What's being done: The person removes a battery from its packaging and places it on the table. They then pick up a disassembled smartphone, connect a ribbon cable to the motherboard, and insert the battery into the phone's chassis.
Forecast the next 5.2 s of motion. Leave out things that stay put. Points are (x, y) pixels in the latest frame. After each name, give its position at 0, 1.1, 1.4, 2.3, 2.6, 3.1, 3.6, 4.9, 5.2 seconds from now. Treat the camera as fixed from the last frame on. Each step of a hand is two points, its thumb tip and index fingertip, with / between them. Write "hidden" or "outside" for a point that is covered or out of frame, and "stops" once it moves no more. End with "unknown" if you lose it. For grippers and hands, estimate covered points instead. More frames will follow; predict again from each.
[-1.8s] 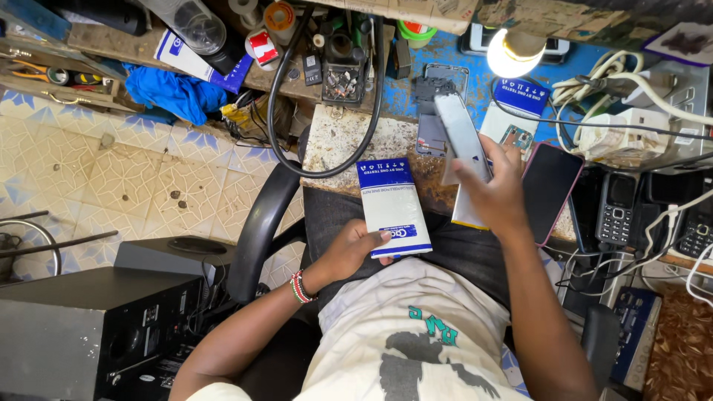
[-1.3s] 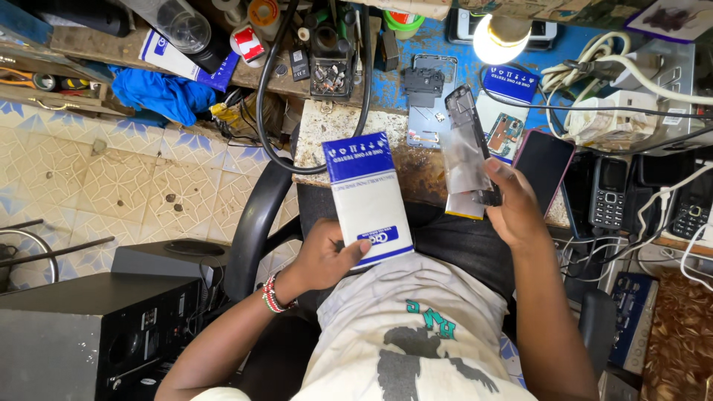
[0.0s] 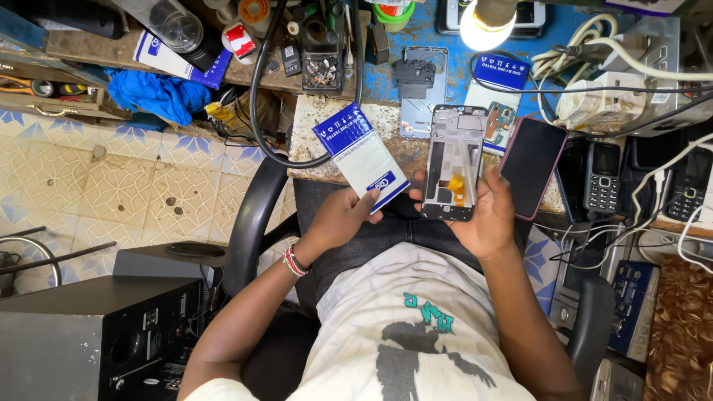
blue and white packaging sleeve: (361, 157) (358, 150) (358, 150) (358, 150) (358, 150) (365, 157) (366, 161) (348, 191) (336, 182)
phone chassis with clear film: (453, 163) (423, 189) (416, 196) (423, 195) (426, 196) (444, 163) (439, 155) (444, 162) (444, 162)
left hand: (377, 192)/(378, 218) (421, 226)/(416, 188) (416, 214)/(408, 183) (407, 207)/(388, 181) (396, 206)/(391, 182) (365, 177)/(371, 204) (364, 180)/(372, 203) (361, 181)/(377, 151) (344, 178)/(364, 137)
right hand: (495, 166)/(439, 160) (456, 204)/(422, 192) (452, 222)/(426, 213) (410, 213)/(413, 223) (400, 210)/(408, 220) (455, 189)/(465, 154) (431, 185)/(462, 144) (414, 225)/(405, 226) (417, 231)/(411, 232)

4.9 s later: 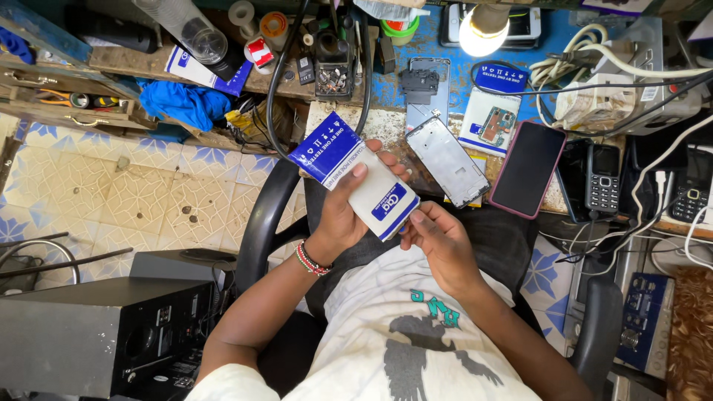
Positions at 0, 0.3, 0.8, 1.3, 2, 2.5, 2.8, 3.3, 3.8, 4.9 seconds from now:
blue and white packaging sleeve: (354, 177) (343, 167) (323, 151) (348, 148) (426, 70) stops
phone chassis with clear film: (447, 162) (447, 162) (447, 162) (447, 162) (447, 162) (447, 162) (447, 162) (447, 162) (451, 157) (427, 145)
replacement phone screen with ribbon cable: hidden (401, 221) (394, 220) (468, 232) (473, 254) (487, 241) (505, 239) (522, 242) (539, 206) (525, 191)
left hand: (366, 167)/(382, 142) (351, 163)/(370, 128) (319, 146)/(351, 112) (348, 146)/(356, 131) (428, 181)/(428, 196) (425, 240)/(443, 233) (441, 251)/(460, 237) (420, 184)/(431, 187) (439, 162)/(431, 175) (403, 138)/(414, 127)
right hand: (417, 214)/(408, 216) (419, 219)/(415, 222) (423, 224)/(409, 218) (504, 241)/(494, 238) (511, 249)/(498, 251) (580, 288)/(521, 210) (518, 286)/(509, 206) (565, 272)/(510, 208) (580, 217)/(520, 176) (568, 178)/(506, 161)

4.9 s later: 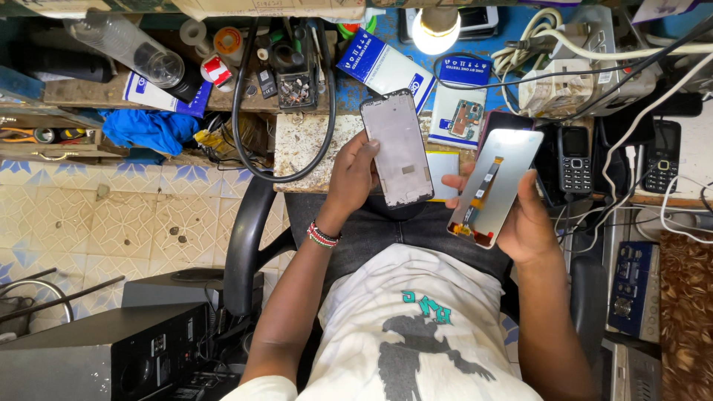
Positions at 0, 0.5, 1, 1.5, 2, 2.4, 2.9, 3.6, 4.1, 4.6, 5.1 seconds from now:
phone chassis with clear film: (397, 148) (405, 153) (416, 179) (440, 165) (446, 177) (445, 184) (424, 182) (422, 199) (399, 159) (428, 152) (434, 152)
replacement phone screen with ribbon cable: (495, 187) (495, 225) (481, 236) (482, 225) (481, 223) (482, 228) (505, 229) (505, 225) (510, 224) (503, 206) (500, 205)
left hand: (370, 145)/(381, 132) (382, 146)/(389, 138) (401, 156)/(448, 162) (436, 181)/(447, 136) (433, 201)/(445, 151) (427, 199)/(444, 153) (398, 201)/(406, 168) (410, 196)/(441, 163) (406, 152)/(405, 134) (407, 168)/(402, 132) (412, 178)/(412, 135)
right hand: (534, 171)/(474, 158) (532, 240)/(479, 183) (541, 219)/(441, 199) (540, 212)/(444, 193) (526, 220)/(448, 196) (531, 234)/(447, 208) (560, 239)/(471, 208) (563, 233)/(465, 184) (555, 248)/(476, 191) (484, 234)/(497, 181) (475, 224)/(505, 181)

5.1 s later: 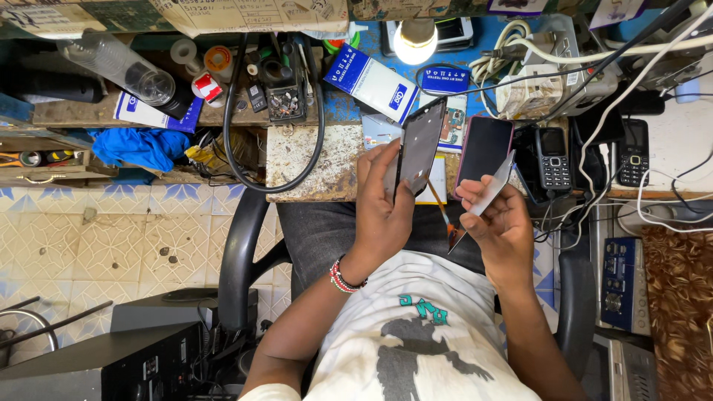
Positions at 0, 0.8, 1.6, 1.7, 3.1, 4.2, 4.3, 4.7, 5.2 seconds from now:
phone chassis with clear film: (419, 151) (434, 159) (476, 181) (476, 181) (474, 180) (452, 170) (452, 170) (453, 172) (456, 175)
replacement phone screen with ribbon cable: (485, 200) (479, 195) (492, 188) (492, 189) (481, 181) (459, 171) stops
left hand: (400, 178)/(398, 137) (412, 185)/(427, 150) (440, 208)/(474, 179) (440, 209)/(474, 179) (444, 247)/(444, 221) (446, 224)/(450, 196) (447, 224)/(451, 196) (449, 225)/(454, 198) (452, 231)/(458, 202)
right hand: (463, 219)/(488, 178) (456, 214)/(483, 175) (452, 209)/(484, 162) (453, 210)/(483, 163) (459, 199)/(472, 164) (455, 180)/(471, 155) (453, 179)/(470, 155) (454, 180)/(470, 157) (453, 187)/(472, 157)

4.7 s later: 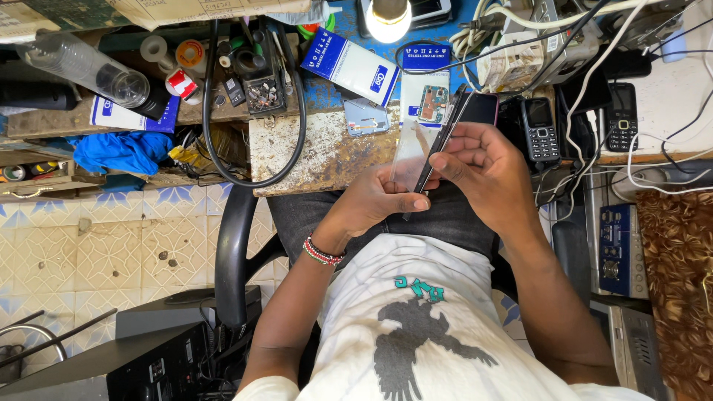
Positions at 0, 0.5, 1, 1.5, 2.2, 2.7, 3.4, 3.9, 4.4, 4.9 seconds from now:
phone chassis with clear film: (436, 149) (438, 152) (432, 156) (431, 196) (440, 225) (447, 228) (406, 146) (394, 159) (435, 163) (453, 161)
replacement phone screen with ribbon cable: (442, 149) (444, 152) (441, 156) (435, 196) (447, 229) (450, 233) (408, 145) (396, 158) (440, 164) (463, 163)
left hand: (434, 203)/(439, 176) (437, 209)/(442, 180) (432, 211)/(443, 187) (375, 247)/(449, 220) (375, 284)/(434, 260) (376, 287)/(437, 261) (379, 179)/(447, 166) (376, 181)/(439, 167) (448, 241)/(438, 186) (454, 245)/(447, 175)
right hand: (436, 157)/(453, 132) (436, 164)/(454, 133) (444, 166)/(467, 129) (464, 187)/(498, 129) (494, 223)/(496, 181) (497, 222)/(497, 196) (425, 233)/(429, 222) (433, 220)/(426, 224) (475, 209)/(467, 139) (453, 198)/(455, 142)

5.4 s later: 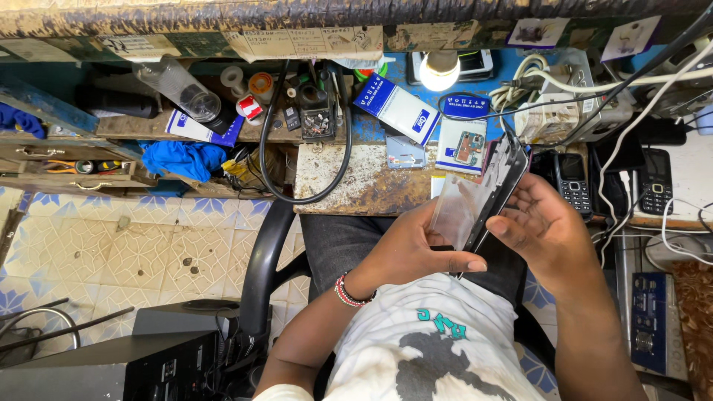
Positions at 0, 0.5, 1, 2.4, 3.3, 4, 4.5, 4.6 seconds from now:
phone chassis with clear film: (490, 196) (461, 183) (441, 164) (428, 160) (451, 164) (454, 170) (480, 210) (480, 213)
replacement phone screen with ribbon cable: (498, 199) (487, 188) (466, 150) (451, 151) (460, 165) (462, 171) (489, 213) (490, 216)
left hand: (482, 265)/(474, 224) (466, 239)/(471, 208) (443, 202)/(460, 189) (444, 213)/(450, 190) (457, 234)/(438, 167) (458, 243)/(446, 175) (455, 281)/(467, 207) (454, 283)/(468, 207)
right hand: (495, 222)/(495, 177) (490, 201)/(491, 166) (460, 156)/(472, 147) (440, 162)/(456, 147) (456, 185)/(453, 144) (477, 182)/(466, 153) (497, 216)/(498, 168) (497, 216)/(497, 173)

